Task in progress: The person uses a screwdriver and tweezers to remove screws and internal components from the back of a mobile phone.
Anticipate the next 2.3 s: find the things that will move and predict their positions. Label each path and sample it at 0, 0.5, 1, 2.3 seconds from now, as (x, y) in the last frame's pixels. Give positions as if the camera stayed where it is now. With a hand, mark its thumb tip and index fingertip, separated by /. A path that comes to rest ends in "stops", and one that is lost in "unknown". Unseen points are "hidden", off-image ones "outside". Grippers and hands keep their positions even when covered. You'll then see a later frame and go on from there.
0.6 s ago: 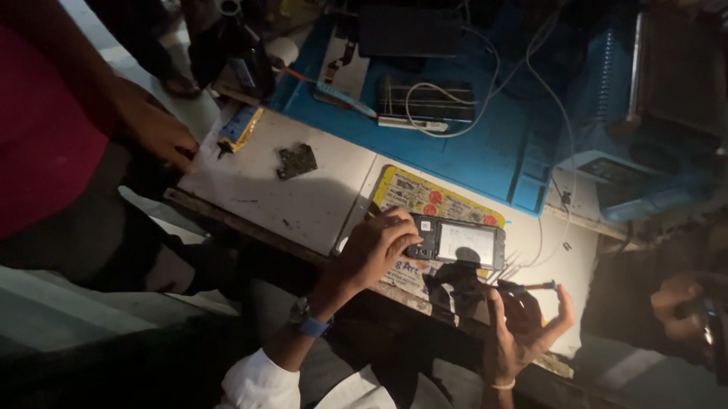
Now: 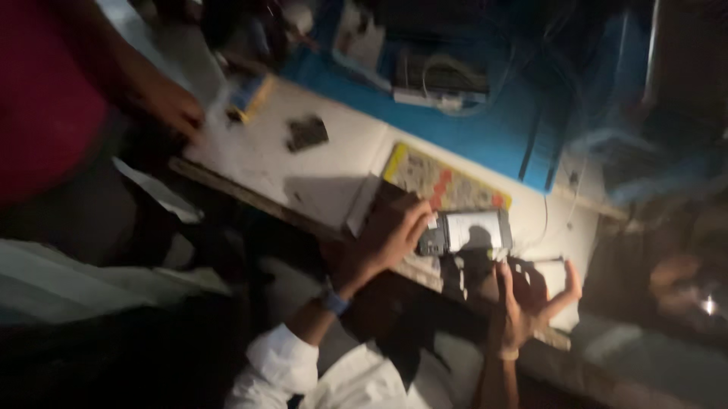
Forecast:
black mobile phone with open back: (464, 232) (474, 248) stops
small precision screwdriver: (535, 262) (555, 292) (541, 294) (494, 276)
left hand: (432, 215)/(426, 213) (436, 227)/(426, 226) (420, 243)/(417, 233) (436, 256)/(436, 249)
right hand: (502, 267)/(568, 260) (523, 287)/(591, 302) (508, 292)/(579, 301) (461, 273)/(544, 284)

